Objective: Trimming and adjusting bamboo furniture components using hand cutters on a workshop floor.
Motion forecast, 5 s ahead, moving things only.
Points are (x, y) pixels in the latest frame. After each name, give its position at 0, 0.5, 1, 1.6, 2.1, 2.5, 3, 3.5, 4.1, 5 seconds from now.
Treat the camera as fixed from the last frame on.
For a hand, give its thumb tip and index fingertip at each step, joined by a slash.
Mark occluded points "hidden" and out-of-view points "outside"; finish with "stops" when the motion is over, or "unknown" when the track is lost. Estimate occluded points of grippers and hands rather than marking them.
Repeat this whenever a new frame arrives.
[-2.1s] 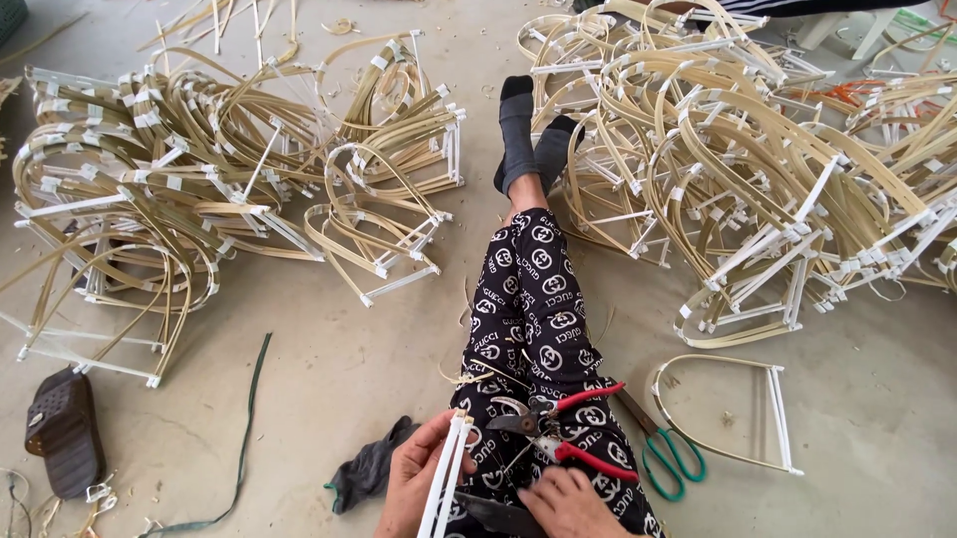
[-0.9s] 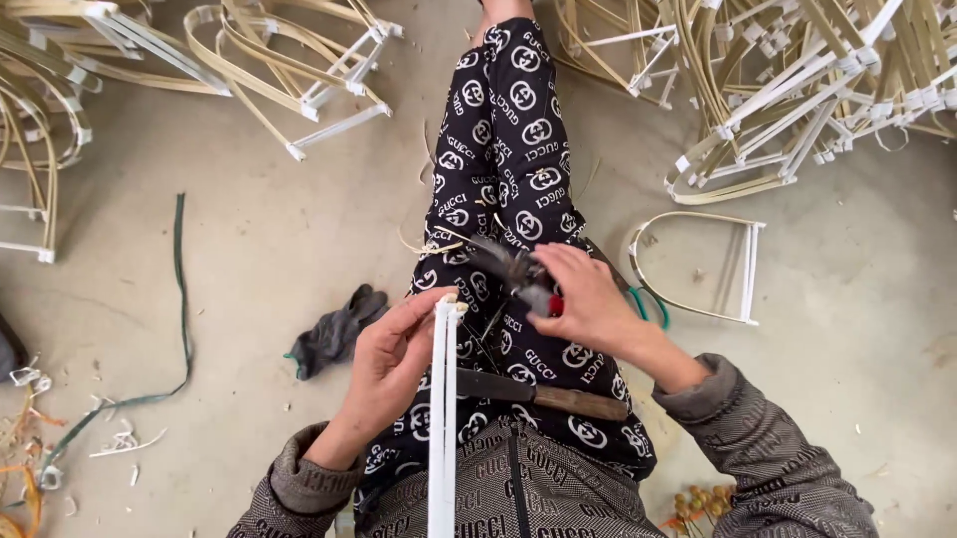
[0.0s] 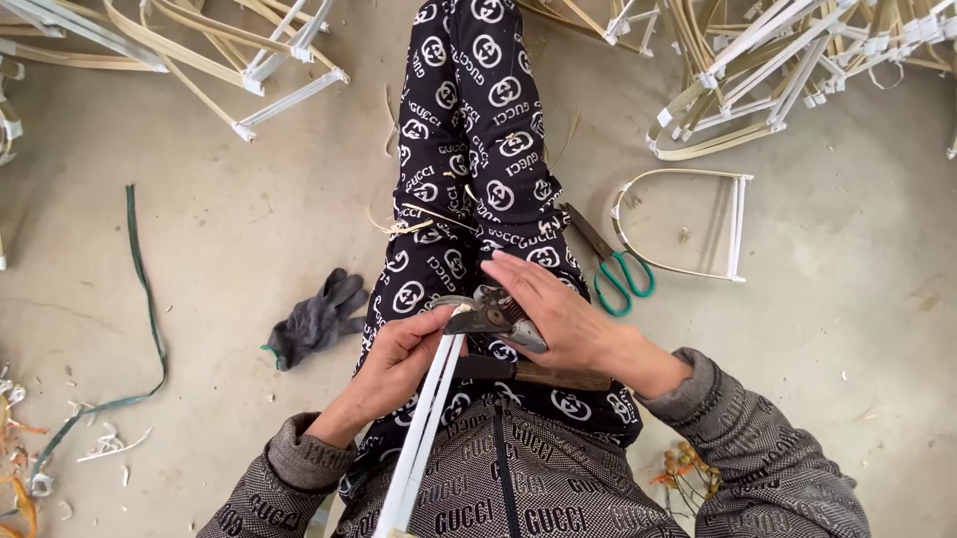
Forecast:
red-handled pruning shears: (501, 315) (533, 252) (497, 243) (515, 257) (494, 251) (483, 282) (484, 267) stops
U-shaped bamboo frame with white crossbar: (423, 426) (428, 404) (419, 355) (414, 411) (337, 386) (279, 315) (352, 240) (354, 259) (469, 164) hidden
left hand: (448, 336)/(469, 313) (406, 299)/(426, 272) (329, 365)/(335, 284) (416, 306)/(432, 278) (340, 271)/(338, 238) (227, 207)/(230, 187) (210, 206)/(218, 158) (271, 239)/(260, 169) (330, 253)/(311, 215) (180, 82)/(210, 17)
right hand: (502, 338)/(488, 270) (517, 261)/(524, 247) (454, 277)/(448, 250) (489, 298)/(497, 248) (498, 295)/(488, 230) (480, 340)/(465, 245) (475, 328)/(464, 272) (473, 408)/(473, 338) (579, 206)/(565, 165) (430, 123)/(422, 104)

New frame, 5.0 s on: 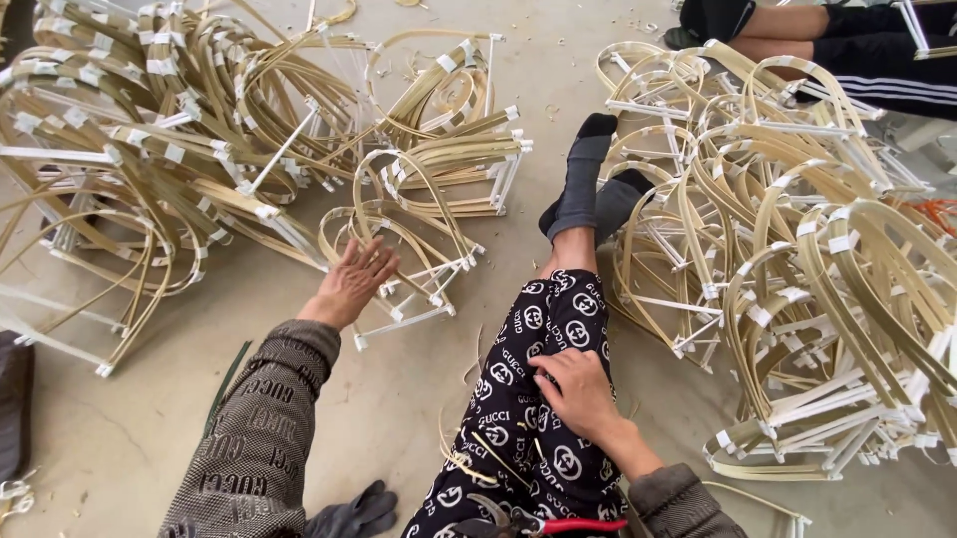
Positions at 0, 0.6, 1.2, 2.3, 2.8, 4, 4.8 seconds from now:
U-shaped bamboo frame with white crossbar: hidden hidden hidden hidden (320, 331) (310, 306) (388, 372)
U-shaped bamboo frame with white crossbar: (381, 276) (345, 434) (356, 419) stops
left hand: (352, 286)/(395, 255) (362, 430)/(372, 405) (444, 128)/(398, 59) unknown
right hand: (537, 380)/(533, 363) (532, 368)/(528, 360) (541, 363)/(534, 352) (547, 379)/(541, 374) (547, 383)/(540, 380) (551, 384)/(546, 381) (528, 493)/(518, 470)

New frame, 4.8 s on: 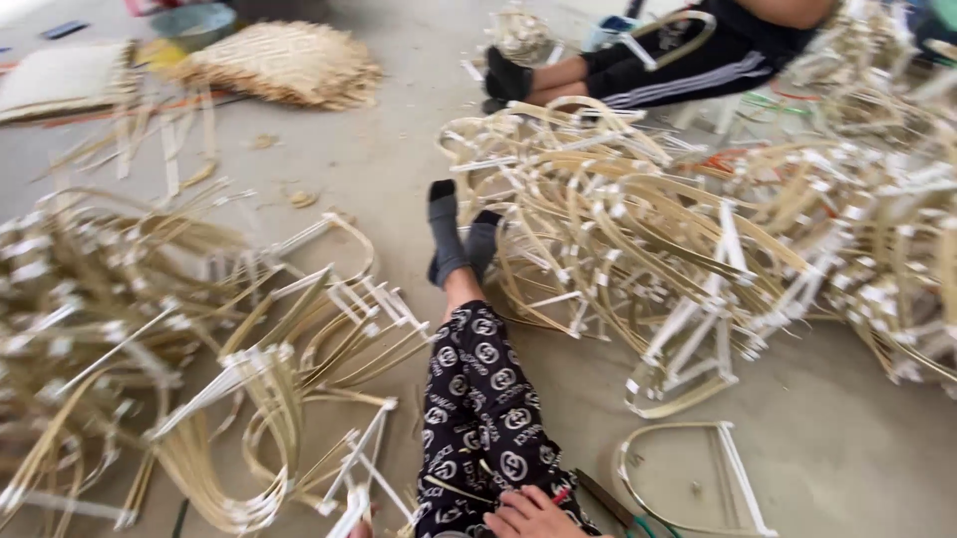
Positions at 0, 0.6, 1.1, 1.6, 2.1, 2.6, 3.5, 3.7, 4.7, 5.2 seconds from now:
red-handled pruning shears: (550, 501) (525, 470) (529, 466) (592, 418) (505, 461) (513, 479) (519, 485) (505, 499) (498, 497) (522, 438)
U-shaped bamboo frame with white crossbar: (321, 479) (388, 499) outside outside outside outside outside outside outside (398, 494)
right hand: (507, 536)/(488, 518) (530, 506)/(507, 433) (515, 484)/(509, 449) (550, 418)/(563, 369) (529, 477)/(506, 419) (535, 480)/(512, 434) (527, 505)/(512, 443) (525, 526)/(498, 455) (494, 512)/(496, 482) (506, 462)/(490, 439)

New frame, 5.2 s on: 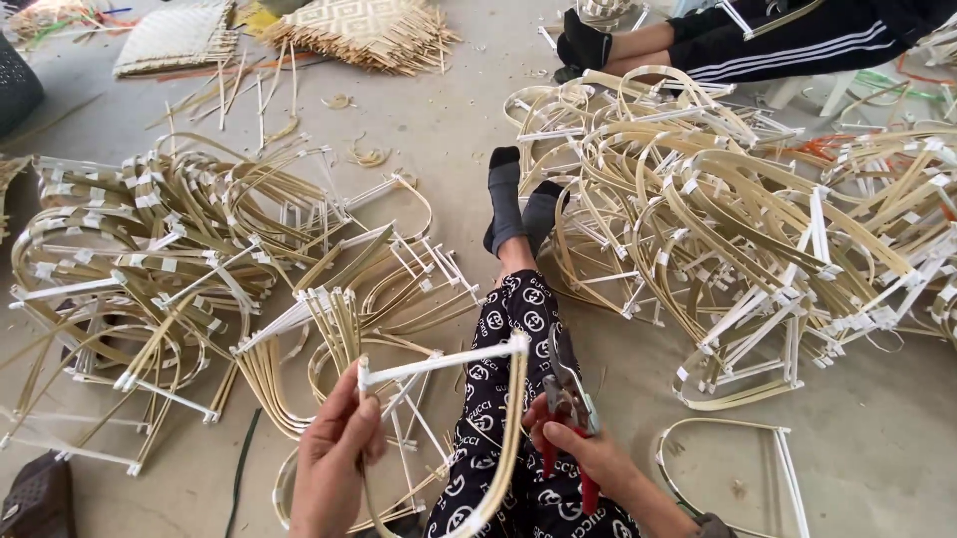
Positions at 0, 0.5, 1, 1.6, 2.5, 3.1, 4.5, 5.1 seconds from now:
red-handled pruning shears: (568, 407) (535, 438) (535, 436) (553, 454) (528, 497) (528, 450) (532, 462) (532, 462)
U-shaped bamboo frame with white crossbar: (444, 433) (446, 473) (452, 495) outside outside (408, 477) (513, 408) (514, 420)
left hand: (369, 409)/(364, 366) (477, 393)/(474, 355) (475, 404)/(489, 388) (491, 463)/(505, 441) (487, 491)/(506, 474) (362, 388)/(383, 367) (493, 518)/(504, 506) (479, 528)/(487, 501)
right hand: (549, 426)/(536, 402) (495, 441)/(495, 421) (506, 459)/(504, 434) (577, 465)/(561, 408) (549, 502)/(535, 459) (519, 479)/(526, 407) (555, 432)/(539, 422) (561, 444)/(543, 432)

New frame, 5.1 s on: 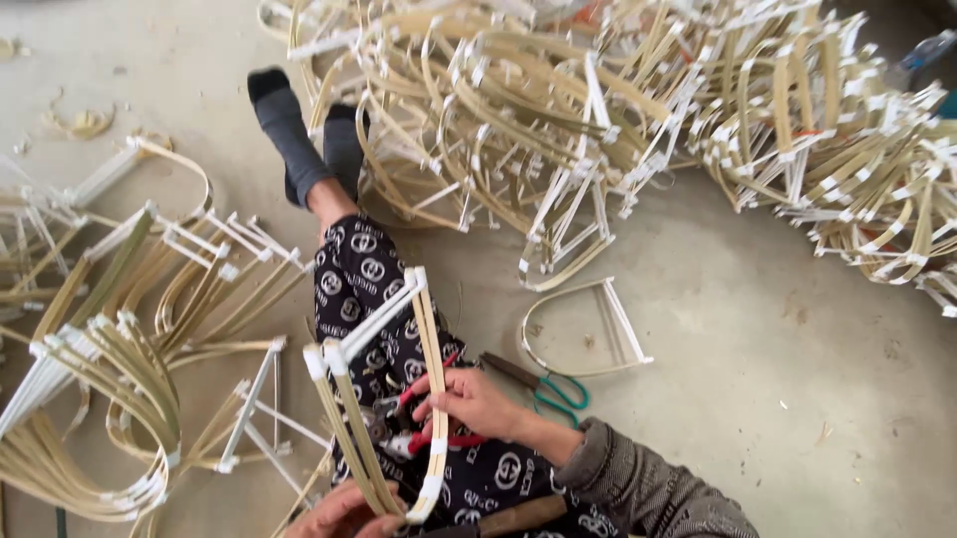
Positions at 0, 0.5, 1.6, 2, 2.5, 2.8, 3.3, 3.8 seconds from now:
red-handled pruning shears: (414, 423) (414, 423) (414, 423) (414, 423) (414, 423) (401, 417) (459, 426) (409, 424)
U-shaped bamboo frame with white crossbar: (381, 396) (416, 368) hidden hidden hidden hidden hidden hidden
U-shaped bamboo frame with white crossbar: (202, 396) (202, 396) (202, 396) outside outside outside outside outside
left hand: (382, 516)/(382, 486) (380, 448)/(397, 397) (229, 472)/(225, 455) outside (163, 467)/(179, 426) (255, 453)/(272, 418) (282, 481)/(299, 448) (341, 459)/(358, 432)
right hand: (434, 399)/(414, 395) (441, 380)/(423, 376) (435, 376)/(418, 362) (408, 404)/(391, 392) (423, 469)/(391, 405) (424, 434)/(389, 386) (493, 436)/(448, 390) (433, 429)/(388, 388)

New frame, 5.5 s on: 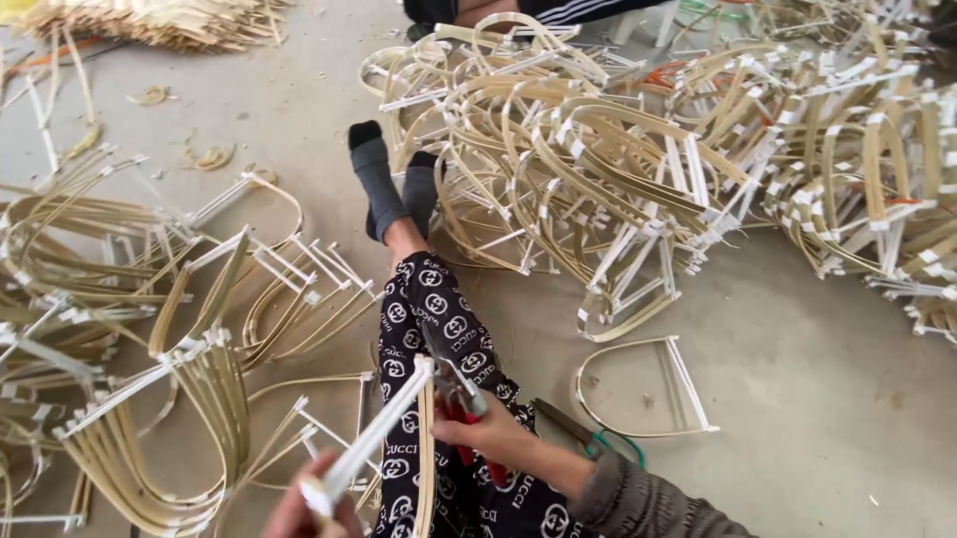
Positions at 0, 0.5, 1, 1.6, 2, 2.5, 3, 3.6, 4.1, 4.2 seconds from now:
red-handled pruning shears: (461, 400) (448, 440) (480, 410) (479, 448) (467, 481) stops
U-shaped bamboo frame with white crossbar: (381, 448) (428, 490) outside outside outside outside (314, 492) (443, 435) outside outside
right hand: (438, 433)/(437, 416) (423, 475)/(417, 456) (485, 432)/(481, 380) (503, 463)/(477, 411) (494, 500)/(456, 440) (486, 473)/(473, 447) (461, 517)/(435, 445) (471, 438)/(455, 421) (436, 535)/(426, 535) (444, 536)/(447, 524)

